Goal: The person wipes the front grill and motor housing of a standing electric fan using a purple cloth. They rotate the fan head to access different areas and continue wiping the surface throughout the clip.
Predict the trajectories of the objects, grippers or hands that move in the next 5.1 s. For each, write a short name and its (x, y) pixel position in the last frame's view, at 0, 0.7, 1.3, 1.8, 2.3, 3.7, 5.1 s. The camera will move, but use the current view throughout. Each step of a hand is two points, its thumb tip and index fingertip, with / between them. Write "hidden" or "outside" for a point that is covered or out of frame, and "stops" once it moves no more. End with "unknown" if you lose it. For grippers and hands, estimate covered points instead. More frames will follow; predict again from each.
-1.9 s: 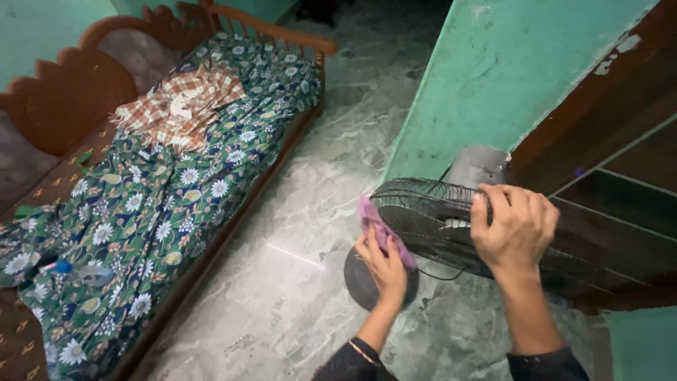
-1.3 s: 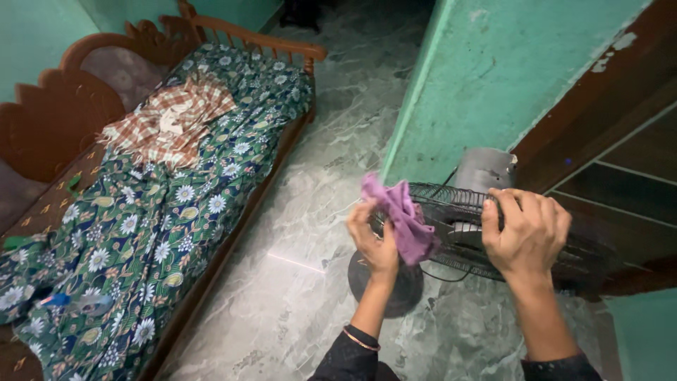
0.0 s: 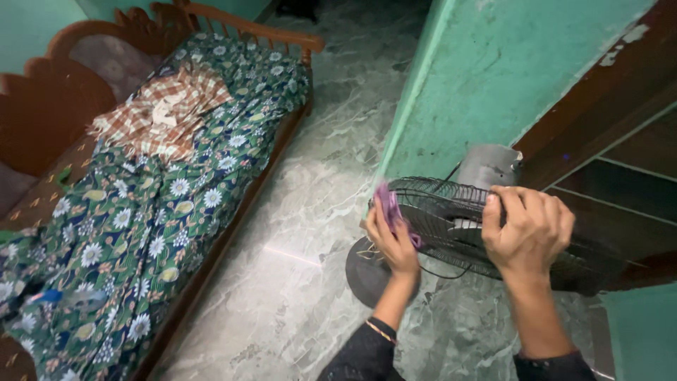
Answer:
purple cloth: (391, 211) (380, 223) (380, 235) (382, 238) (402, 253) (453, 283) (453, 279)
black standing electric fan: (476, 228) (470, 222) (459, 218) (465, 217) (464, 216) (477, 223) (493, 237)
left hand: (398, 221)/(377, 201) (383, 237)/(374, 222) (389, 242)/(376, 232) (390, 243)/(380, 236) (396, 254)/(385, 242) (438, 259)/(446, 254) (456, 272)/(455, 263)
right hand: (492, 195)/(497, 193) (488, 195)/(492, 190) (492, 207)/(495, 199) (485, 202)/(492, 197) (482, 198)/(489, 191) (572, 228)/(586, 201) (611, 267)/(617, 230)

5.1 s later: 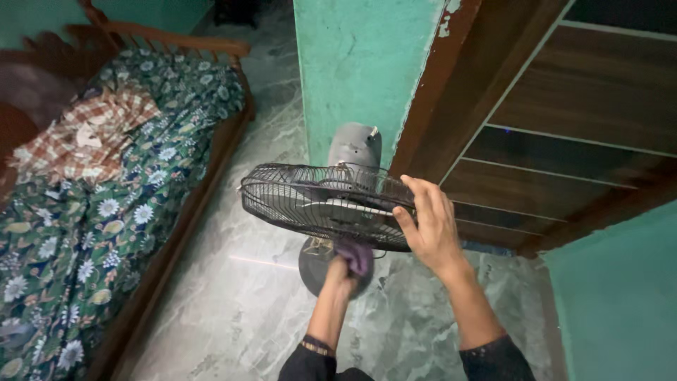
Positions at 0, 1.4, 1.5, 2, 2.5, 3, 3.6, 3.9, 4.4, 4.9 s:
purple cloth: (355, 256) (337, 257) (335, 259) (289, 248) (303, 267) (318, 301) (383, 223) (301, 251) (333, 242) (346, 237)
black standing electric fan: (336, 205) (349, 203) (349, 203) (349, 203) (349, 203) (349, 203) (349, 203) (345, 201) stops
left hand: (356, 248)/(357, 240) (321, 283)/(322, 255) (316, 278)/(321, 258) (249, 264)/(293, 249) (293, 261)/(309, 256) (308, 285)/(311, 282) (286, 174)/(284, 153) (322, 180)/(320, 160) stops
right hand: (396, 210)/(407, 178) (355, 266)/(351, 255) (353, 266)/(349, 252) (293, 284)/(305, 279) (314, 291)/(335, 258) (318, 285)/(330, 271) (387, 240)/(401, 220) (307, 264)/(297, 245) (333, 261)/(325, 240) (343, 261)/(339, 235)

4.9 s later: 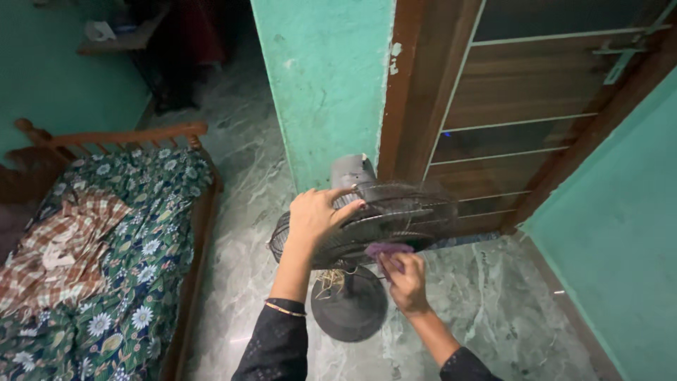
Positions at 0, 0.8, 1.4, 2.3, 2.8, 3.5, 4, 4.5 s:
purple cloth: (387, 252) (418, 204) (409, 263) (432, 240) (432, 242) (432, 261) (421, 240) (393, 234)
left hand: (363, 204)/(350, 191) (367, 203)/(351, 182) (417, 204)/(391, 183) (418, 202)/(393, 188) (415, 201)/(392, 188) (417, 203)/(393, 193) (421, 202)/(396, 190) (375, 199)/(370, 175)
right hand: (392, 274)/(382, 252) (428, 225)/(422, 203) (424, 278)/(409, 263) (443, 265)/(433, 244) (434, 258)/(431, 244) (439, 280)/(434, 262) (422, 258)/(414, 244) (404, 254)/(389, 241)

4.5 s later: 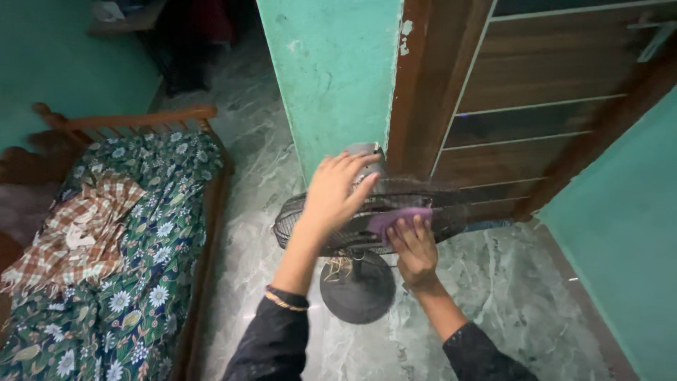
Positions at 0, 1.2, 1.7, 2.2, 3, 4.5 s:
purple cloth: (396, 221) (346, 246) (320, 250) (320, 253) (319, 258) (405, 245)
black standing electric fan: (369, 216) (355, 218) (354, 219) (354, 219) (349, 213) (360, 208)
left hand: (376, 185)/(372, 161) (343, 208)/(335, 187) (345, 207)/(341, 186) (346, 208)/(338, 186) (343, 201)/(332, 181) (347, 193)/(334, 179)
right hand: (406, 241)/(391, 228) (352, 266)/(339, 252) (334, 267)/(321, 254) (317, 268)/(303, 255) (319, 289)/(304, 277) (390, 246)/(410, 239)

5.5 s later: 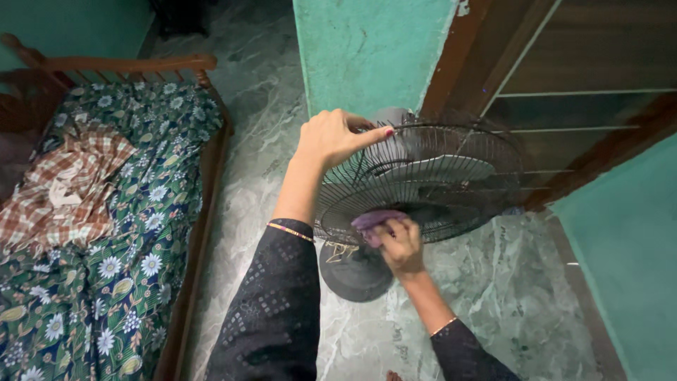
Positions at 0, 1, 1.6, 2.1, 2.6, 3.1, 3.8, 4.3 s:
purple cloth: (376, 222) (400, 232) (356, 245) (337, 243) (345, 252) (400, 250) (370, 251) (418, 241)
left hand: (391, 134)/(371, 131) (395, 135)/(369, 131) (394, 135)/(369, 132) (396, 135)/(372, 133) (392, 137)/(370, 133) (390, 139)/(366, 133) (392, 145)/(368, 135) (391, 149)/(368, 138)
right hand: (385, 237)/(384, 227) (386, 228)/(401, 228) (346, 247)/(352, 235) (330, 254)/(334, 240) (351, 259)/(346, 252) (395, 253)/(396, 240) (372, 250)/(370, 244) (419, 230)/(422, 223)

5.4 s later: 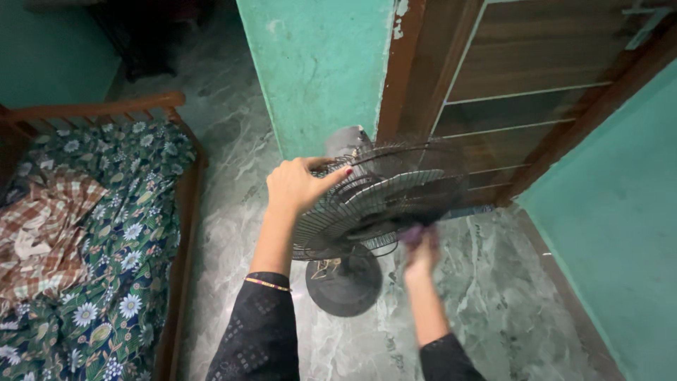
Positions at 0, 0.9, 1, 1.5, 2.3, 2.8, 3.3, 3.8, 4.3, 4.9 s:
purple cloth: (415, 235) (364, 238) (386, 232) (370, 236) (389, 229) (368, 249) (333, 234) (404, 184) (444, 178) (418, 175)
black standing electric fan: (376, 199) (377, 198) (375, 200) (375, 197) (373, 198) (366, 199) (365, 199) (362, 201) (362, 203) (369, 203)
right hand: (426, 228)/(431, 220) (356, 248)/(365, 239) (381, 241)/(393, 232) (365, 238)/(375, 230) (399, 230)/(404, 222) (361, 248)/(369, 246) (326, 248)/(332, 231) (390, 204)/(395, 187) (435, 188)/(448, 168) (419, 197)/(420, 171)

